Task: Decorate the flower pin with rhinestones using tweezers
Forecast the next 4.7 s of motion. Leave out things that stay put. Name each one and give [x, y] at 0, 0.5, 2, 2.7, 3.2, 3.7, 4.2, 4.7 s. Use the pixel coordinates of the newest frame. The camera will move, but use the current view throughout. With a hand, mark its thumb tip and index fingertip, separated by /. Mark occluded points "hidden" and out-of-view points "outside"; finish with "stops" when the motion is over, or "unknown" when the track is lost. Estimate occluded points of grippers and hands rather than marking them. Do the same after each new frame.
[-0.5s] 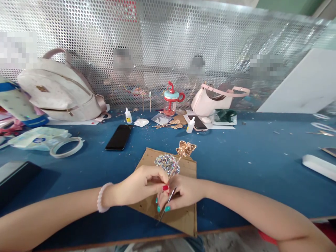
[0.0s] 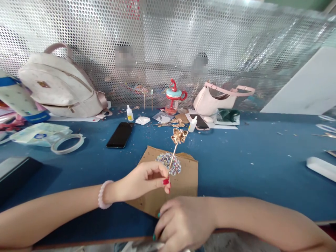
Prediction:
gold flower pin with long stem: [175, 148] [175, 148] [178, 166] [169, 191] [169, 186] [169, 186] [169, 189] [169, 193]
metal tweezers: [174, 210] [181, 218] [185, 166] [173, 184] [187, 170] [194, 179] [195, 196] [194, 200]
cardboard sheet with rhinestones: [171, 183] [170, 176] [164, 160] stops
left hand: [170, 181]/[166, 181] [170, 180]/[165, 180] [169, 192]/[157, 203] [165, 191]/[170, 176] [164, 185]/[168, 172] [164, 184]/[170, 169] [164, 188]/[171, 172] [166, 189]/[175, 172]
right hand: outside [170, 232]/[165, 233] [176, 168]/[176, 179] [169, 197]/[175, 209] [184, 173]/[173, 175] [190, 181]/[179, 176] [187, 196]/[178, 195] [184, 201]/[178, 197]

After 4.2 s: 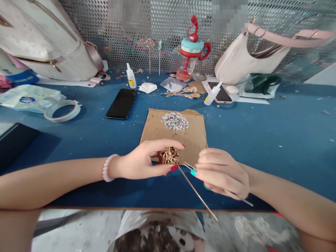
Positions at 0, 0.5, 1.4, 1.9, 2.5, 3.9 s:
gold flower pin with long stem: [181, 169] [181, 175] [180, 174] [180, 174] [179, 176] [179, 164]
metal tweezers: [218, 184] [215, 188] [214, 187] [214, 186] [214, 186] [199, 170]
left hand: [174, 167]/[184, 150] [176, 170]/[189, 151] [175, 165]/[188, 148] [175, 165]/[188, 147] [175, 167]/[189, 151] [175, 157]/[180, 148]
right hand: [206, 182]/[194, 179] [201, 187]/[193, 180] [203, 184]/[194, 178] [201, 182]/[193, 177] [203, 184]/[193, 179] [186, 161]/[183, 161]

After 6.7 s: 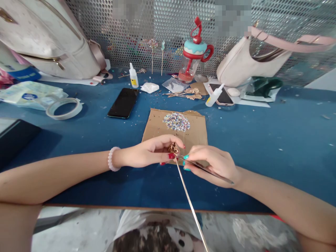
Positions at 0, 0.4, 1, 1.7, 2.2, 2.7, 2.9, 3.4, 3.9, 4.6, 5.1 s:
metal tweezers: [205, 169] [205, 171] [206, 174] [206, 173] [206, 164] [206, 166] [206, 167] [206, 176] stops
left hand: [177, 157]/[185, 149] [177, 156]/[184, 151] [177, 157]/[184, 151] [177, 157]/[184, 152] [177, 159]/[184, 155] [177, 160]/[185, 157] [177, 160]/[185, 157] [178, 160]/[184, 155] stops
right hand: [187, 166]/[189, 165] [187, 167]/[188, 166] [187, 168]/[187, 169] [187, 168]/[187, 169] [189, 168]/[188, 166] [188, 169]/[187, 167] [189, 168]/[187, 167] [188, 171]/[187, 172] stops

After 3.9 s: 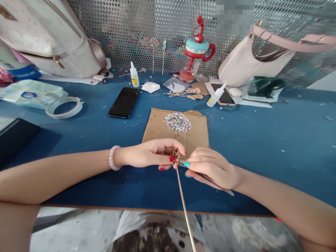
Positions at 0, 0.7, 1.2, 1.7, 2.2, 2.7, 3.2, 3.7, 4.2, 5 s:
gold flower pin with long stem: [179, 178] [180, 176] [180, 176] [173, 153] [185, 140] [180, 137] [183, 141] [184, 143] [186, 144] [187, 146]
metal tweezers: [207, 178] [206, 179] [206, 179] [206, 177] [211, 165] [214, 165] [215, 170] [215, 170] [215, 173] [216, 175]
left hand: [179, 160]/[185, 156] [179, 159]/[183, 156] [180, 159]/[184, 155] [175, 156]/[183, 152] [177, 159]/[179, 165] [180, 152]/[180, 167] [179, 155]/[178, 172] [180, 158]/[178, 174] [180, 159]/[178, 174] [181, 159]/[178, 178]
right hand: [189, 172]/[189, 173] [189, 172]/[188, 173] [189, 174]/[188, 174] [187, 170]/[188, 168] [190, 162]/[191, 160] [192, 164]/[191, 161] [192, 170]/[191, 168] [194, 170]/[192, 170] [193, 173]/[191, 172] [196, 175]/[192, 175]

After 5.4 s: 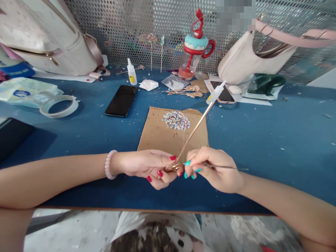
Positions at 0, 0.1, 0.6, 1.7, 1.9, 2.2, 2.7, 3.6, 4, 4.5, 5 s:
gold flower pin with long stem: [187, 142] [187, 142] [187, 146] [195, 163] [194, 177] [188, 184] [187, 186] [186, 191] stops
metal tweezers: [215, 167] [214, 164] [213, 160] [213, 164] [214, 166] [215, 168] [216, 177] [218, 199] [217, 197] [216, 196] [215, 190]
left hand: [180, 159]/[177, 178] [180, 159]/[177, 177] [181, 159]/[176, 173] [180, 160]/[178, 165] [181, 163]/[180, 164] [183, 172]/[181, 167] [182, 180]/[179, 172] [182, 186]/[180, 174] [182, 183]/[180, 173] [180, 187]/[181, 176] [181, 187]/[181, 175]
right hand: [195, 168]/[192, 170] [196, 167]/[193, 169] [196, 162]/[194, 166] [194, 164]/[191, 169] [194, 167]/[192, 169] [194, 169]/[194, 171] [194, 181]/[194, 180] [191, 191]/[195, 192] [190, 189]/[194, 193] [190, 185]/[196, 191] [193, 188]/[194, 189]

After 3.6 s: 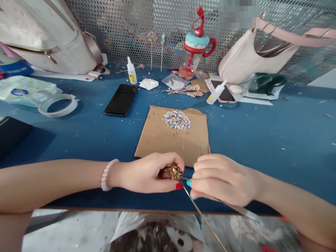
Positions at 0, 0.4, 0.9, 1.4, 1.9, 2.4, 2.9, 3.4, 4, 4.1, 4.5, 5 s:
gold flower pin with long stem: [187, 191] [187, 188] [186, 191] [186, 190] [187, 189] [188, 191] [190, 183] [191, 181] [190, 182] [190, 182] [190, 182] [190, 178]
metal tweezers: [219, 200] [218, 198] [217, 197] [217, 191] [216, 202] [211, 199] [222, 178] [213, 161] stops
left hand: [183, 186]/[181, 174] [182, 184]/[181, 173] [180, 187]/[182, 176] [182, 187]/[182, 176] [182, 186]/[181, 176] [183, 189]/[181, 179] [181, 176]/[176, 168] [177, 174]/[175, 166] [176, 174]/[175, 167] [176, 173]/[175, 167] [175, 172]/[175, 166] [176, 169]/[175, 164]
right hand: [192, 192]/[196, 192] [191, 190]/[195, 194] [191, 186]/[197, 191] [194, 189]/[194, 190] [192, 191]/[198, 197] [190, 191]/[203, 195] [200, 178]/[197, 178] [193, 165]/[194, 170] stops

